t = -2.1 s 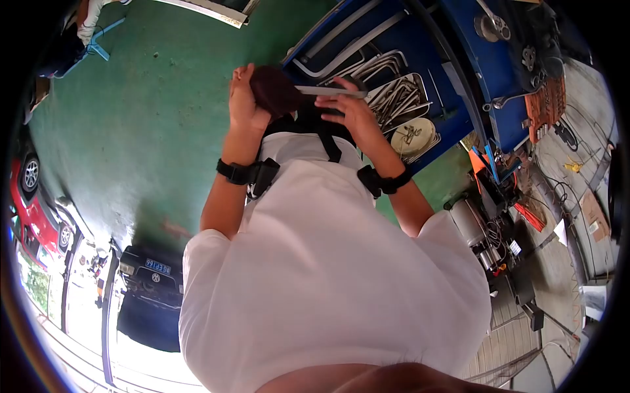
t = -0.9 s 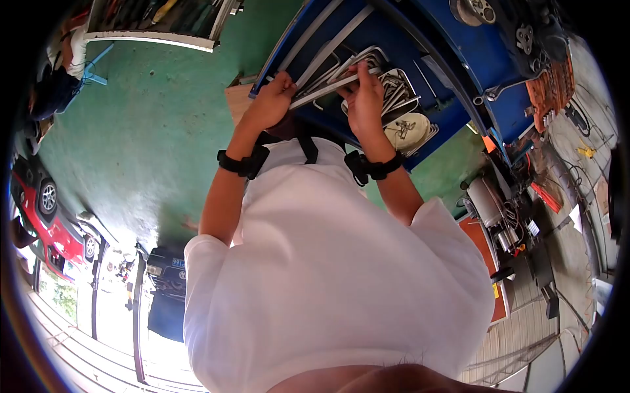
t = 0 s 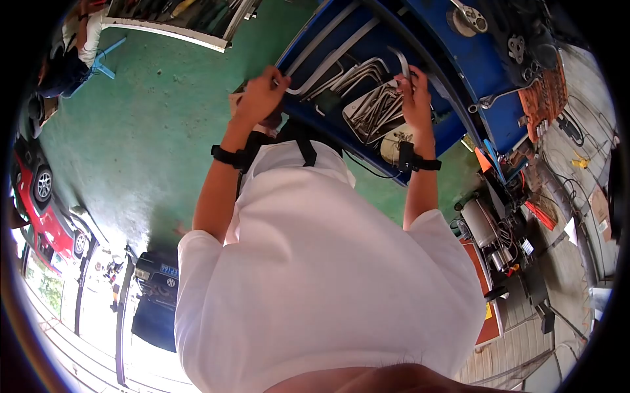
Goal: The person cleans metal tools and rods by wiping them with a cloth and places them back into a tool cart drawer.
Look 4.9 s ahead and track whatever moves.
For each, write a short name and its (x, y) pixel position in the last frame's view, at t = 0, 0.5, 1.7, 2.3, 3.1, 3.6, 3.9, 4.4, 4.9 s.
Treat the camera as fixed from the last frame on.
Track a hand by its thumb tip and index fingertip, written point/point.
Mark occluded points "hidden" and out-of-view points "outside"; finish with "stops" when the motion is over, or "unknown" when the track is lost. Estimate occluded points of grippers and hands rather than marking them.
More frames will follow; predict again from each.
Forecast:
dark maroon cloth: (268, 116) (246, 106) (244, 99) (251, 78) (259, 67) stops
silver hex key: (403, 65) (403, 75) (386, 51) (404, 67) stops
large dark gray hex key: hidden hidden hidden hidden hidden (317, 86) (326, 81) (333, 92) (348, 112)
left hand: (290, 78)/(278, 80) (277, 79)/(268, 67) (274, 80)/(269, 72) (304, 89)/(298, 59) (299, 99)/(321, 69) (297, 100)/(318, 72) (298, 100)/(317, 71) (299, 98)/(317, 74) (302, 95)/(312, 79)
right hand: (403, 80)/(407, 68) (411, 88)/(409, 74) (392, 56)/(393, 47) (372, 106)/(383, 93) (313, 89)/(317, 85) (311, 89)/(322, 83) (313, 96)/(327, 94) (345, 107)/(349, 107) (364, 137)/(359, 130)

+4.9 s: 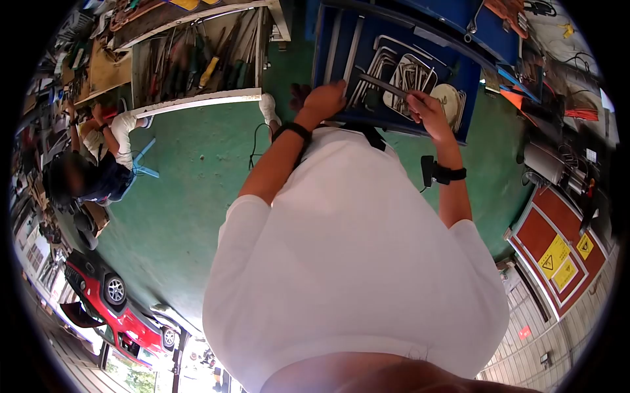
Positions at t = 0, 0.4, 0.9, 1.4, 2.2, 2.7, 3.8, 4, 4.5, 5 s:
dark maroon cloth: (299, 96) (239, 126) (219, 138) (159, 135) (149, 103) (149, 112) (171, 124) (193, 113) (152, 120) (206, 71)
large dark gray hex key: (386, 86) (323, 84) (241, 100) (147, 76) (187, 122) (159, 133) (167, 130) (162, 136) (149, 140) (116, 142)
left hand: (344, 100)/(345, 84) (278, 117)/(278, 92) (239, 118)/(238, 116) (162, 95)/(171, 110) (192, 126)/(190, 126) (165, 131)/(161, 126) (167, 137)/(168, 135) (162, 146)/(164, 144) (152, 146)/(146, 148) (122, 161)/(121, 163)
right hand: (409, 97)/(402, 97) (374, 92)/(355, 94) (268, 82)/(263, 88) (192, 138)/(184, 109) (134, 102)/(149, 61) (173, 118)/(157, 91) (175, 134)/(159, 118) (197, 120)/(182, 105) (172, 125)/(149, 116) (206, 65)/(214, 35)

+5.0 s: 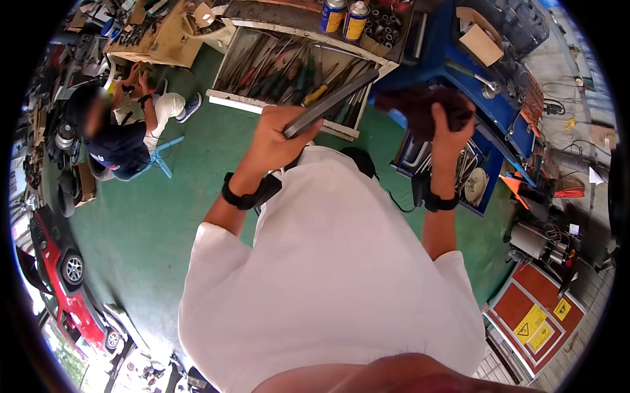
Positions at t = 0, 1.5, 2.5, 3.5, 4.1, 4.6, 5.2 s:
dark maroon cloth: (423, 108) (355, 126) (375, 155) (396, 136) (400, 145) (396, 151) (407, 153)
large dark gray hex key: (330, 102) (342, 146) (335, 151) (438, 96) (424, 125) (385, 142) (375, 142)
left hand: (319, 124)/(315, 125) (341, 155)/(328, 158) (321, 159)/(317, 152) (374, 153)/(366, 98) (361, 146)/(371, 109) (336, 117)/(358, 98) (359, 151)/(351, 135)
right hand: (430, 106)/(446, 93) (349, 142)/(356, 106) (369, 166)/(367, 142) (400, 136)/(419, 93) (424, 146)/(401, 78) (399, 163)/(387, 94) (397, 137)/(413, 116)

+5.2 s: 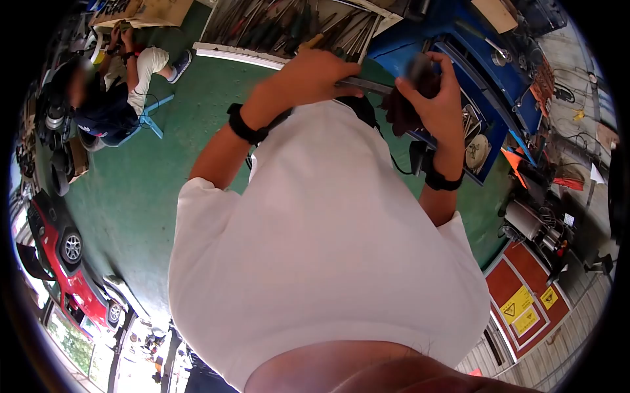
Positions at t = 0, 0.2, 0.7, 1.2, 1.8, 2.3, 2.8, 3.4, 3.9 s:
dark maroon cloth: (408, 101) (419, 100) (410, 90) (375, 92) (395, 104) (442, 111) (414, 136) (468, 150) (487, 151)
large dark gray hex key: (372, 86) (383, 88) (380, 73) (349, 90) (367, 105) (404, 68) (368, 107) (451, 101) (480, 159)
left hand: (354, 96)/(345, 77) (369, 116)/(343, 87) (375, 91)/(353, 99) (335, 100)/(309, 79) (350, 108)/(320, 91) (380, 62)/(352, 96) (321, 93)/(351, 69) (432, 73)/(402, 97) (470, 156)/(464, 139)
right hand: (398, 82)/(418, 61) (412, 70)/(436, 52) (439, 59)/(409, 9) (370, 77)/(386, 51) (384, 83)/(383, 71) (449, 129)/(463, 59) (384, 146)/(386, 65) (488, 131)/(472, 97) (507, 146)/(508, 130)

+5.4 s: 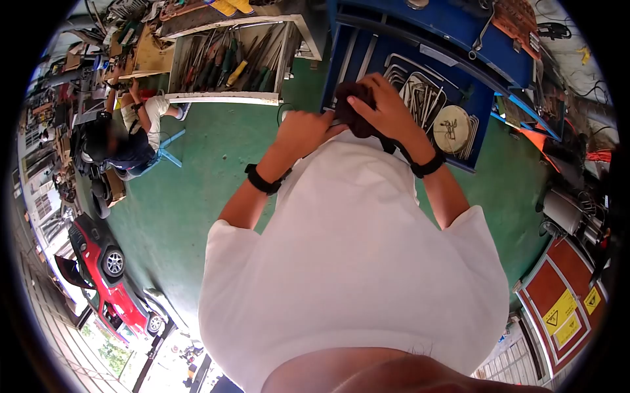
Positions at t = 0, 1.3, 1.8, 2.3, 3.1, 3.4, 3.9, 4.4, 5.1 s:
dark maroon cloth: (354, 108) (322, 135) (350, 100) (329, 122) (373, 97) (373, 128) (394, 127) (437, 132) (442, 109)
large dark gray hex key: (335, 120) hidden (325, 121) (330, 107) (338, 83) (348, 100) (369, 96) (432, 83) (432, 66)
left hand: (343, 129)/(325, 124) (323, 127)/(308, 123) (328, 126)/(311, 123) (316, 132)/(309, 127) (327, 104)/(307, 116) (345, 114)/(323, 117) (350, 87)/(340, 95) (330, 111)/(321, 87) (322, 123)/(316, 103)
right hand: (351, 103)/(359, 90) (329, 140)/(318, 116) (351, 108)/(348, 83) (342, 119)/(330, 102) (371, 102)/(375, 80) (359, 110)/(364, 98) (385, 109)/(392, 105) (443, 107)/(445, 108) (446, 80)/(449, 87)

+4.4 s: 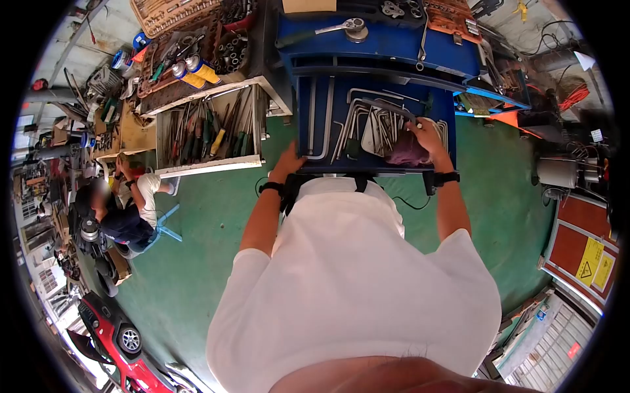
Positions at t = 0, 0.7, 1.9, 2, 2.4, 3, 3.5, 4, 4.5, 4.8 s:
dark maroon cloth: (408, 149) (409, 127) (412, 118) (415, 120) (417, 151) (278, 139) (307, 151) (309, 151) (295, 141) (271, 123)
large dark gray hex key: (389, 106) (386, 91) (380, 84) stops
hex key set in green holder: (352, 143) (352, 143) (352, 143) (352, 143) (352, 143) (352, 143) (299, 139) (302, 141) (229, 130) (181, 133)
left hand: (309, 160)/(295, 140) (304, 173)/(295, 155) (303, 173)/(294, 153) (303, 172)/(294, 153) (315, 165)/(304, 144) (279, 145)/(268, 127) (302, 161)/(306, 139) (302, 161)/(307, 140) (293, 153)/(294, 133) (256, 125)/(273, 114)
right hand: (407, 124)/(410, 125) (404, 99)/(409, 104) (410, 97)/(414, 92) (418, 97)/(419, 98) (422, 127)/(419, 131) (352, 152)/(350, 148) (351, 165)/(353, 148) (344, 168)/(356, 151) (332, 156)/(334, 143) (331, 138)/(305, 138)

